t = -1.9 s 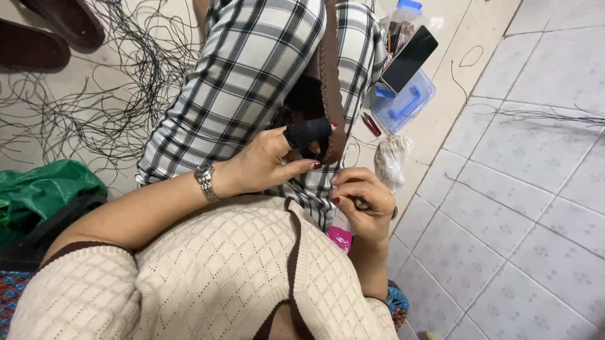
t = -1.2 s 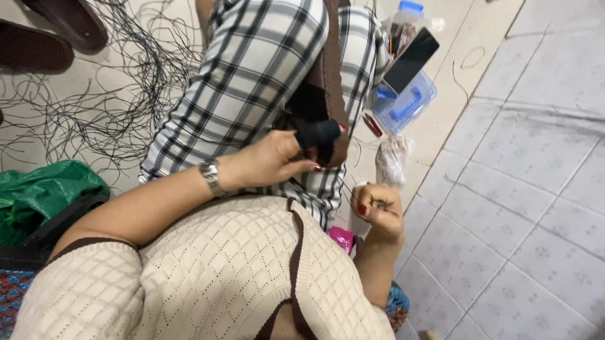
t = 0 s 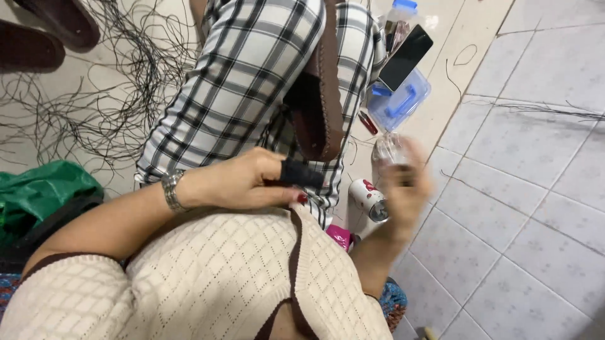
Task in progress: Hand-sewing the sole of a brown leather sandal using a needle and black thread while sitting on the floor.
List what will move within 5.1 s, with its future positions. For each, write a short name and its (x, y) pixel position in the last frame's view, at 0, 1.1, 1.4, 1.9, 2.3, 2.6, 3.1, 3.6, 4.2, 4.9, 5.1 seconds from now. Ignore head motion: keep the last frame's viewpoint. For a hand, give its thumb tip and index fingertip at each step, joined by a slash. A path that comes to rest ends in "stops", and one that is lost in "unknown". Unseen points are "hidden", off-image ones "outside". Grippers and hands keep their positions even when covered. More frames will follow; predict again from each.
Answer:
sewing awl needle: (401, 176) (353, 185) (352, 169) (345, 173) (335, 163) (333, 169) (327, 164) (358, 204) (373, 186) (498, 229) (482, 207)
black sewing thread: (348, 164) (354, 154) (345, 148) (345, 148) (329, 152) (311, 156) (317, 158) (327, 180) (343, 177) (411, 182) (395, 171)
left hand: (298, 196)/(292, 193) (118, 40)/(91, 58) (281, 135)/(255, 81) (312, 151)/(310, 134) (310, 147)/(307, 129) (292, 180)/(296, 173) (295, 176)/(301, 164) (306, 164)/(310, 143) (300, 160)/(305, 149) (153, 46)/(142, 74) (206, 69)/(186, 50)
right hand: (394, 162)/(408, 149) (350, 189)/(339, 162) (346, 176)/(332, 153) (342, 182)/(328, 152) (332, 167)/(321, 150) (331, 172)/(330, 165) (346, 181)/(330, 166) (331, 199)/(334, 195) (353, 186)/(354, 188) (501, 203)/(504, 213) (471, 192)/(494, 182)

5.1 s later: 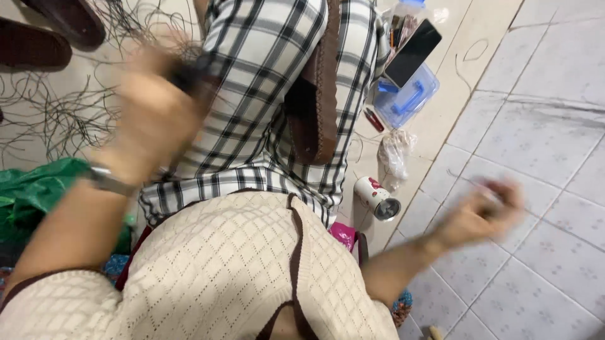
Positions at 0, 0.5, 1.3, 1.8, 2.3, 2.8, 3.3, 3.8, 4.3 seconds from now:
brown leather sandal: (320, 81) (320, 80) (312, 47) (317, 59) (315, 79) (320, 74) (319, 74) (320, 81) (326, 82)
sewing awl needle: (490, 208) (345, 183) (331, 134) (319, 215) (346, 172) (346, 174) (332, 159) (322, 169) (325, 166)
black sewing thread: (397, 172) (313, 166) hidden hidden (347, 146) (347, 146) (327, 151) (303, 158) (315, 160)
left hand: (198, 68)/(176, 49) (294, 153)/(274, 159) (295, 140)/(281, 136) (290, 169)/(293, 166) (240, 122)/(194, 61) (308, 152)/(300, 133) (303, 141)/(299, 127) (283, 189)/(299, 175) (294, 176)/(299, 164)
right hand: (479, 191)/(503, 182) (320, 170)/(321, 174) (307, 119)/(330, 93) (306, 218)/(303, 207) (338, 175)/(324, 156) (345, 185)/(329, 149) (331, 170)/(315, 149) (327, 170)/(322, 160) (345, 182)/(329, 165)

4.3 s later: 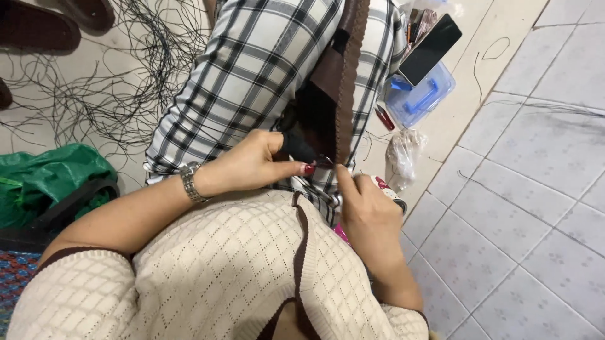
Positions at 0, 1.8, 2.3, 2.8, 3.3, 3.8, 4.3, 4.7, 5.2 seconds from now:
brown leather sandal: (338, 79) (334, 78) (334, 78) (326, 73) (326, 74) (330, 68) (334, 63) (335, 72) (332, 75)
sewing awl needle: (334, 165) (469, 202) (370, 185) (346, 173) (349, 180) (348, 168) (337, 155) (320, 165) (316, 157)
black sewing thread: (323, 160) (407, 173) (343, 164) (314, 154) (357, 144) (337, 147) (316, 150) (297, 152) (307, 153)
left hand: (302, 175)/(307, 163) (186, 67)/(179, 42) (304, 164)/(292, 164) (308, 139)/(273, 143) (126, 35)/(114, 40) (310, 162)/(312, 123) (314, 150)/(303, 132) (287, 167)/(272, 163) (292, 169)/(296, 157)
right hand: (354, 183)/(338, 165) (478, 186)/(512, 172) (355, 174)/(369, 160) (323, 161)/(324, 166) (346, 187)/(336, 161) (346, 178)/(327, 147) (337, 167)/(322, 148) (325, 172)/(319, 160) (334, 167)/(324, 155)

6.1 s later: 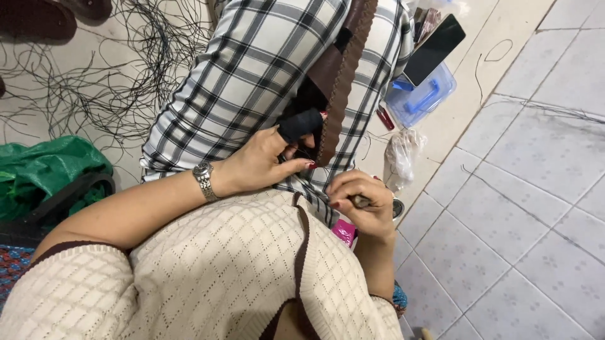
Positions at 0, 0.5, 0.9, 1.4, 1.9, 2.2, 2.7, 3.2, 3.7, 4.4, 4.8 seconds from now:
brown leather sandal: (337, 79) (337, 84) (326, 73) (330, 86) (318, 81) (316, 85) (315, 84) (311, 84) (309, 81) (308, 82) (315, 89)
sewing awl needle: (358, 200) (359, 201) (418, 205) (321, 187) (298, 173) (300, 166) (302, 163) (294, 159) (285, 155) (286, 141) (290, 155)
black sewing thread: (323, 181) (326, 186) (366, 179) hidden hidden hidden hidden hidden hidden hidden (253, 145)
left hand: (311, 165)/(313, 141) (314, 167)/(313, 145) (314, 174)/(291, 134) (294, 176)/(265, 169) (281, 165)/(260, 159) (278, 163)/(260, 156) (274, 161)/(258, 152) (272, 156)/(254, 149) (272, 153)/(253, 145) (271, 152)/(251, 142) (226, 146)/(221, 148)
right hand: (331, 200)/(332, 199) (342, 200)/(341, 198) (417, 193)/(425, 196) (322, 188)/(312, 164) (306, 178)/(288, 152) (307, 169)/(288, 148) (295, 165)/(288, 145) (292, 161)/(289, 145) (291, 153)/(282, 138) (280, 147)/(279, 131) (290, 153)/(290, 143)

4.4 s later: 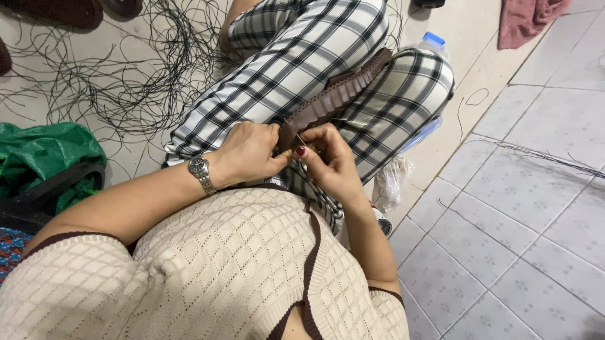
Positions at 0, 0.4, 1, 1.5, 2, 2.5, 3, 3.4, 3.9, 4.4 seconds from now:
brown leather sandal: (337, 94) (342, 101) (342, 101) (342, 101) (341, 103) (335, 100) (344, 106) (348, 104) (348, 110) (349, 109)
sewing awl needle: (308, 145) (310, 159) (313, 163) (314, 164) (309, 170) (328, 200) (350, 187) (339, 204) (464, 274) (448, 279)
black sewing thread: hidden (276, 146) (292, 141) (292, 140) (303, 163) (309, 176) (319, 179) (320, 187) (396, 226) (378, 226)
left hand: (288, 156)/(269, 144) (251, 144)/(244, 145) (276, 149)/(287, 134) (279, 148)/(286, 132) (294, 164)/(280, 145) (295, 153)/(285, 120) (302, 167)/(299, 134) (308, 171)/(301, 161) (319, 185)/(315, 168) (279, 126)/(289, 97)
right hand: (302, 150)/(303, 136) (310, 158)/(312, 148) (312, 164)/(313, 153) (312, 164)/(312, 151) (312, 171)/(311, 155) (333, 203)/(323, 186) (331, 191)/(328, 190) (324, 196)/(329, 183) (458, 258)/(476, 250) (474, 267)/(499, 267)

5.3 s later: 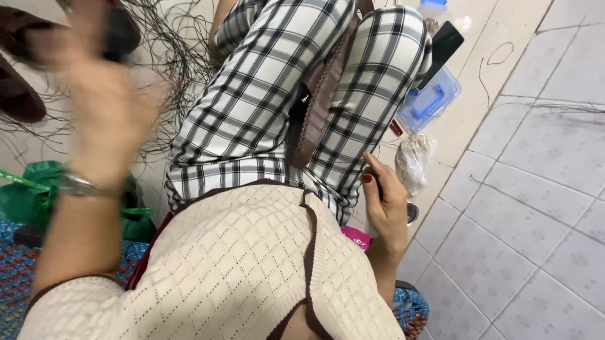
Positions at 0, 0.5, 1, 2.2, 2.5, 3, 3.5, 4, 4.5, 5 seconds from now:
sewing awl needle: (375, 181) (315, 169) (307, 164) (303, 153) (297, 153) (297, 150) (309, 156) (300, 155) (324, 187) (327, 177)
black sewing thread: (336, 168) hidden hidden hidden hidden hidden (277, 135) (287, 153) (300, 163) (303, 165)
left hand: (169, 101)/(138, 55) (295, 159)/(280, 151) (293, 155)/(278, 150) (288, 150)/(272, 147) (287, 148)/(273, 144) (281, 157)/(272, 150) (257, 149)/(269, 133) (283, 157)/(266, 143) (278, 150)/(267, 141) (278, 151)/(268, 150)
right hand: (368, 177)/(366, 152) (321, 172)/(306, 148) (315, 168)/(296, 143) (296, 155)/(293, 136) (292, 148)/(288, 134) (289, 143)/(289, 134) (298, 153)/(299, 145) (294, 155)/(294, 143) (327, 191)/(315, 176) (312, 183)/(316, 159)

